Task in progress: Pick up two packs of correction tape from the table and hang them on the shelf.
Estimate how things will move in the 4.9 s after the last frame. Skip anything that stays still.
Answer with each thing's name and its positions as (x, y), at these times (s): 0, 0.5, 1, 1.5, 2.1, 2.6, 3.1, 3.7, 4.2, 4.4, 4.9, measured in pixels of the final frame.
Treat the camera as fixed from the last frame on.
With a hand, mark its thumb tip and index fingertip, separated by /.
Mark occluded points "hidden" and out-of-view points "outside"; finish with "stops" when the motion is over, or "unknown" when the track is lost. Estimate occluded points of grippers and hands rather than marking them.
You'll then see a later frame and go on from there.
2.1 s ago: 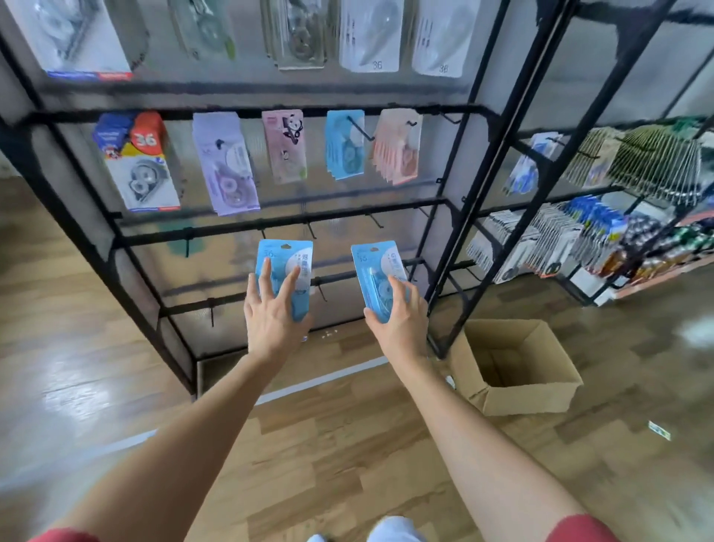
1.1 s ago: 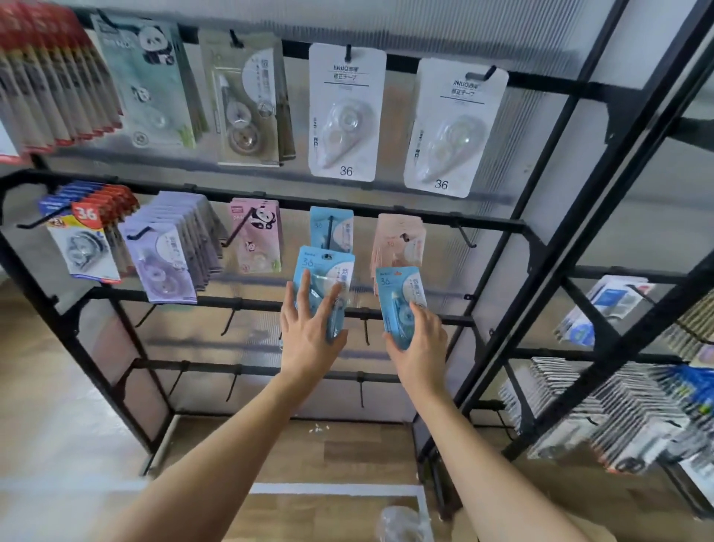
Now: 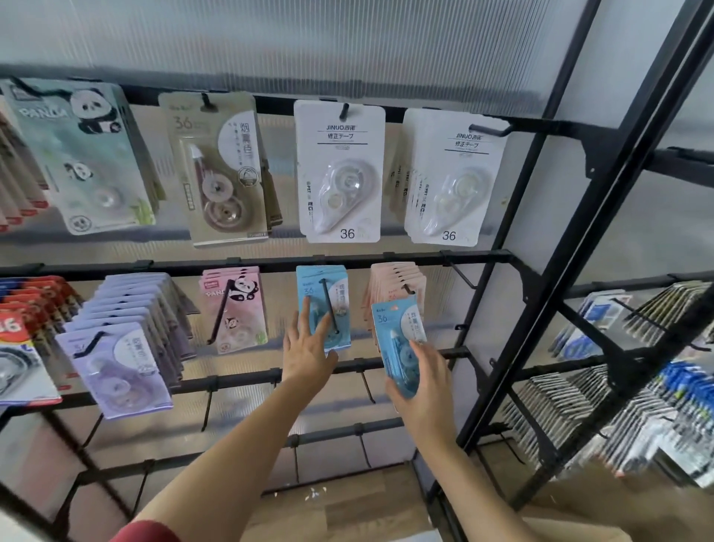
blue correction tape pack: (400, 343) (352, 374) (341, 369) (330, 318) (328, 317) (333, 316) (333, 316) hidden hidden hidden hidden
left hand: (331, 348)/(327, 303) (295, 366)/(277, 319) (289, 359)/(269, 310) (285, 357)/(264, 310) (293, 374)/(275, 326) (319, 470)/(296, 410) outside unknown
right hand: (386, 375)/(410, 339) (337, 414)/(364, 369) (327, 412)/(348, 366) (310, 352)/(330, 310) (323, 360)/(341, 313) (365, 473)/(365, 416) outside unknown

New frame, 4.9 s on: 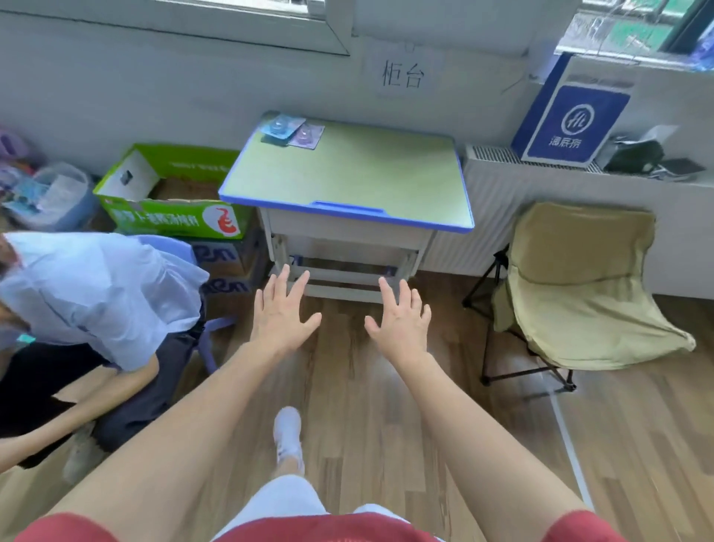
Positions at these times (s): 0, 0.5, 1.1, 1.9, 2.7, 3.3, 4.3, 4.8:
blue correction tape pack: (283, 126) (283, 126) (283, 126) (285, 124) (287, 129) (334, 166) (438, 339) outside
purple correction tape pack: (307, 135) (307, 135) (307, 135) (330, 132) (329, 147) (376, 186) (488, 431) outside
left hand: (317, 307)/(303, 266) (295, 186)/(286, 158) (284, 137)/(273, 116) (292, 137)/(288, 119) (290, 142)/(289, 125) (336, 185)/(337, 163) (423, 371)/(446, 336) outside
right hand: (369, 312)/(385, 274) (338, 195)/(352, 172) (310, 143)/(318, 127) (310, 143)/(323, 136) (315, 160)/(330, 144) (357, 202)/(376, 180) (443, 428)/(494, 420) outside

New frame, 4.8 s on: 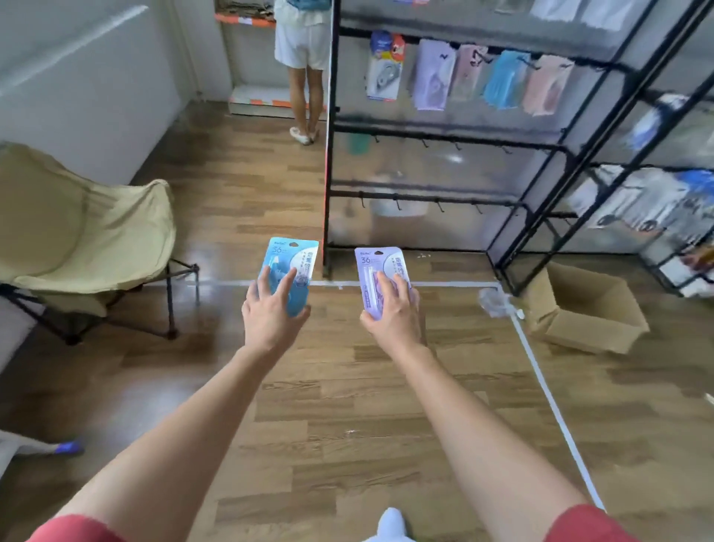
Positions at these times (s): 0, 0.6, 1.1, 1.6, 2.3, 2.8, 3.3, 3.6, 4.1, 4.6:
blue correction tape pack: (288, 274) (486, 213) (496, 124) (481, 81) (459, 68) (444, 70) (408, 70) (411, 72) (413, 64) (443, 74)
purple correction tape pack: (384, 282) (566, 240) (572, 134) (540, 88) (518, 72) (493, 76) (457, 79) (454, 78) (442, 79) (449, 77)
left hand: (307, 304)/(291, 266) (489, 242)/(481, 208) (501, 152)/(492, 121) (487, 106)/(478, 76) (467, 89)/(456, 63) (451, 95)/(441, 68) (417, 96)/(403, 68) (420, 98)/(407, 71) (418, 96)/(412, 64) (444, 107)/(439, 73)
right hand: (366, 310)/(379, 273) (543, 263)/(560, 233) (551, 155)/(570, 127) (524, 111)/(539, 83) (502, 95)/(519, 66) (478, 99)/(492, 71) (443, 105)/(456, 74) (439, 103)/(452, 73) (434, 96)/(439, 66) (460, 97)/(462, 88)

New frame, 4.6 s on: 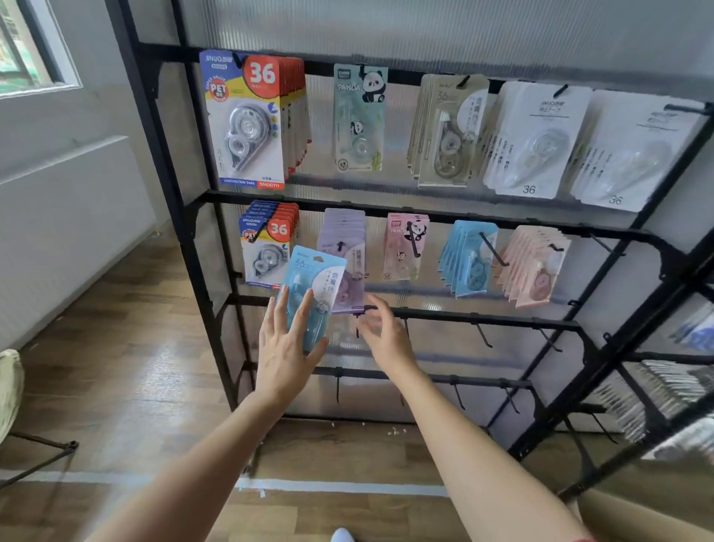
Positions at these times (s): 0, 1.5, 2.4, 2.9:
blue correction tape pack: (310, 295) (507, 301) (478, 266) (485, 264)
left hand: (326, 338)/(308, 288) (474, 292)/(440, 255) (464, 283)/(434, 254) (464, 324)/(439, 289)
right hand: (357, 318)/(367, 296) (502, 313)/(506, 292) (475, 274)/(485, 275) (488, 315)/(498, 291)

